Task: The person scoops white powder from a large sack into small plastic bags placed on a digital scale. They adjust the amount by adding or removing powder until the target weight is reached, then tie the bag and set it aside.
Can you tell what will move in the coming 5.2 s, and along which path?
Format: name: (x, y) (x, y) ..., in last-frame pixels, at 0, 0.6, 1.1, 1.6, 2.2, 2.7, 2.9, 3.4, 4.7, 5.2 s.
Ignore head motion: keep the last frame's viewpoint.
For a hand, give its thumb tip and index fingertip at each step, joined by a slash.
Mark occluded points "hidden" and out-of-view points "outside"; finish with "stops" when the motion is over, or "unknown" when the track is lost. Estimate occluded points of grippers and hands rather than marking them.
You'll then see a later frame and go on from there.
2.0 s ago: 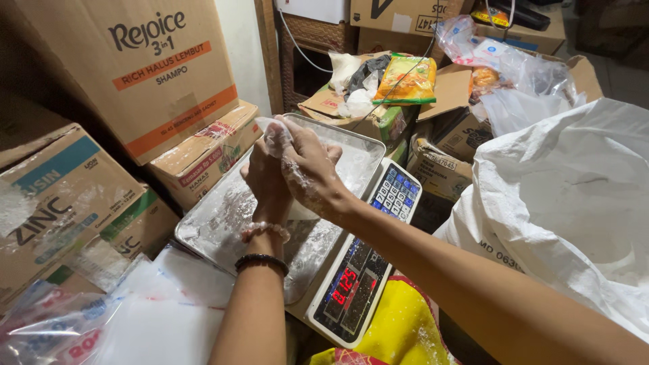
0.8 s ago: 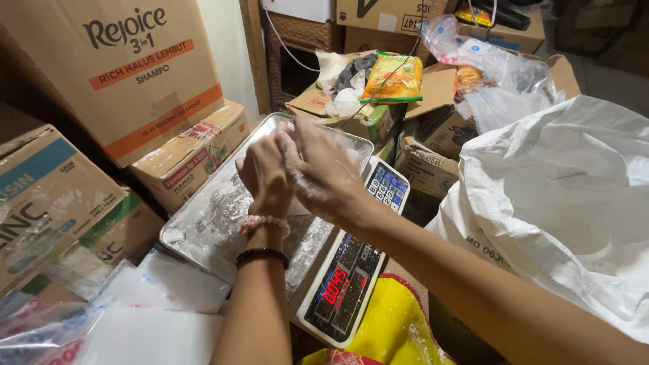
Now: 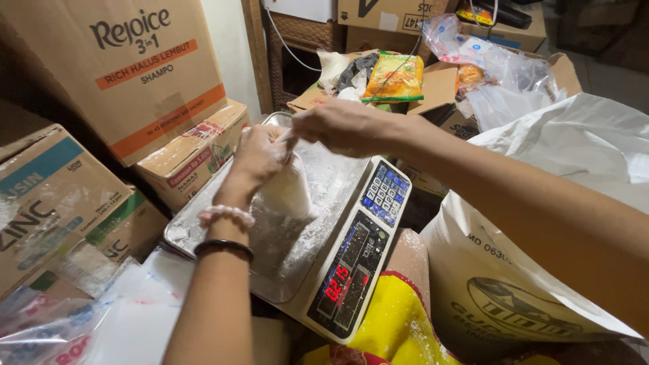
small plastic bag filled with white powder: (284, 185) (266, 182) (291, 190) (284, 182) (280, 148) (291, 147) (284, 181) (279, 193) (278, 198) (278, 201)
left hand: (299, 134)/(286, 154) (287, 138)/(278, 130) (278, 155)/(287, 142) (276, 137)/(273, 140) (278, 142)/(277, 149) (283, 143)/(282, 147) (275, 151)/(270, 152) (258, 179)/(266, 169) (266, 161)/(266, 158) (249, 157)/(259, 156)
right hand: (304, 135)/(302, 142) (283, 114)/(287, 121) (287, 117)/(280, 121) (276, 117)/(268, 132) (284, 140)/(275, 155) (280, 159)/(270, 156) (287, 149)/(282, 139) (268, 167)/(282, 121) (271, 147)/(274, 148) (265, 157)/(266, 140)

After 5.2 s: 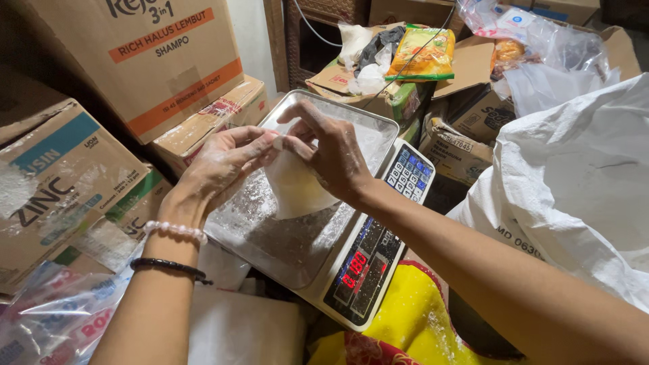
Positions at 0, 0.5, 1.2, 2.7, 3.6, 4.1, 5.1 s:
small plastic bag filled with white powder: (297, 185) (301, 184) (301, 185) (304, 182) (376, 224) (478, 258) outside
left hand: (267, 138)/(278, 136) (283, 135)/(289, 144) (285, 132)/(286, 137) (288, 137)/(296, 137) (357, 136)/(375, 152) (460, 167)/(480, 190) outside
right hand: (284, 138)/(285, 119) (295, 147)/(287, 138) (289, 136)/(295, 134) (304, 116)/(297, 127) (410, 157)/(367, 182) (561, 203)/(484, 205) outside

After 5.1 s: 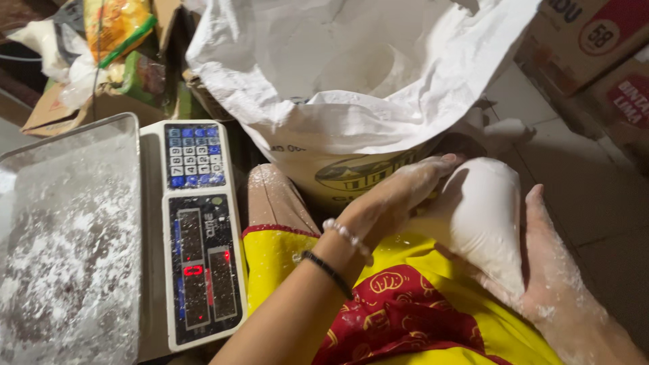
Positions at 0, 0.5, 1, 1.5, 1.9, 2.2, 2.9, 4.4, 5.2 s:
small plastic bag filled with white powder: (484, 218) (517, 146) hidden hidden hidden hidden hidden hidden hidden
left hand: (447, 164)/(459, 165) (492, 116)/(504, 94) (495, 119)/(511, 91) (441, 143)/(465, 150) (316, 174)/(342, 162) (211, 212)/(250, 191) outside outside outside
right hand: (537, 187)/(475, 195) (571, 152)/(508, 147) (571, 146)/(507, 153) (525, 140)/(457, 148) (408, 145)/(350, 160) (304, 165)/(268, 181) outside outside outside

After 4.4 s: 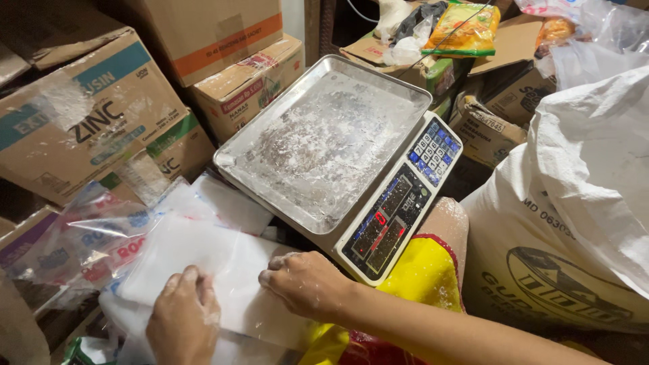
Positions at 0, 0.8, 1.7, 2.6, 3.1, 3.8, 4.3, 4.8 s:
clear plastic bag: (213, 276) (249, 251) (228, 155) (303, 151) (329, 112) (380, 109) (391, 121) (407, 100)
left hand: (209, 276)/(199, 273) (120, 206)/(148, 200) (132, 173)/(121, 170) (281, 134)/(255, 152) (288, 105)/(284, 108) (319, 94)/(331, 97) (335, 93)/(363, 91) (410, 105)/(361, 74)
right hand: (277, 289)/(272, 284) (254, 218)/(253, 216) (318, 160)/(313, 146) (320, 140)/(358, 143) (363, 104)/(358, 94) (409, 94)/(383, 89) (430, 104)/(412, 107) (423, 146)/(433, 85)

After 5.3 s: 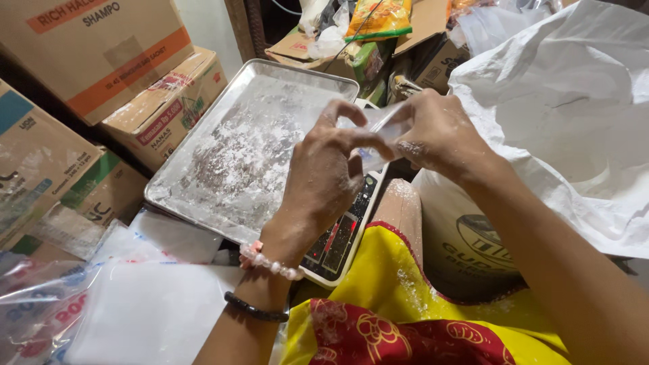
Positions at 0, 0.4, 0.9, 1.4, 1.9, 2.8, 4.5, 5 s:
clear plastic bag: (377, 132) (399, 134) (440, 140) (493, 149) (594, 135) (596, 137) outside (588, 130)
left hand: (354, 158)/(386, 142) (388, 151)/(407, 115) (409, 130)/(426, 103) (460, 118)/(491, 88) (564, 80)/(605, 45) (574, 102)/(584, 77) outside (562, 114)/(557, 111)
right hand: (382, 150)/(384, 130) (407, 145)/(403, 125) (468, 109)/(467, 105) (520, 124)/(512, 104) (591, 156)/(596, 161) (521, 122)/(526, 122) outside outside

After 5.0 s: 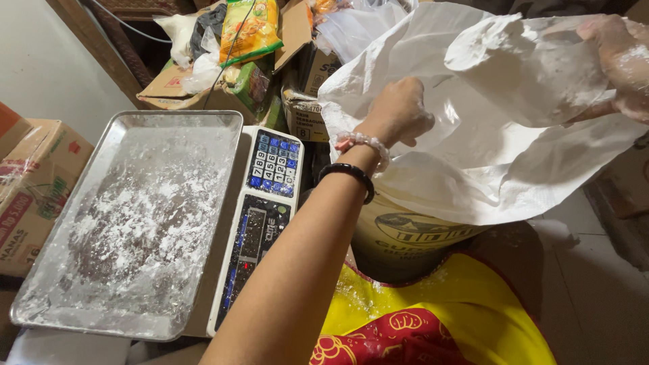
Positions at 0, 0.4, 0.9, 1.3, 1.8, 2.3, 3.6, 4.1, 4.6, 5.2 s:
clear plastic bag: (443, 122) (443, 135) (449, 135) (450, 132) (445, 131) (438, 131) (414, 105) (415, 110) (417, 119) (410, 110)
powder-coated scoop: (522, 71) (504, 90) (490, 80) (481, 69) (469, 65) (462, 63) (494, 44) hidden hidden hidden
left hand: (418, 113)/(415, 110) (427, 114)/(420, 107) (439, 115)/(433, 104) (445, 111)/(438, 100) (438, 110)/(434, 95) (430, 110)/(425, 91) (400, 113)/(390, 83) (399, 119)/(391, 87) (398, 116)/(392, 114) (391, 110)/(386, 101)
right hand: (561, 53)/(548, 55) (545, 51)/(533, 54) (527, 48)/(502, 33) (508, 36)/(491, 25) (495, 34)/(489, 24) (480, 36)/(484, 26) (487, 13)/outside (422, 81)/(429, 78) (428, 112)/(407, 86) (442, 107)/(459, 80)

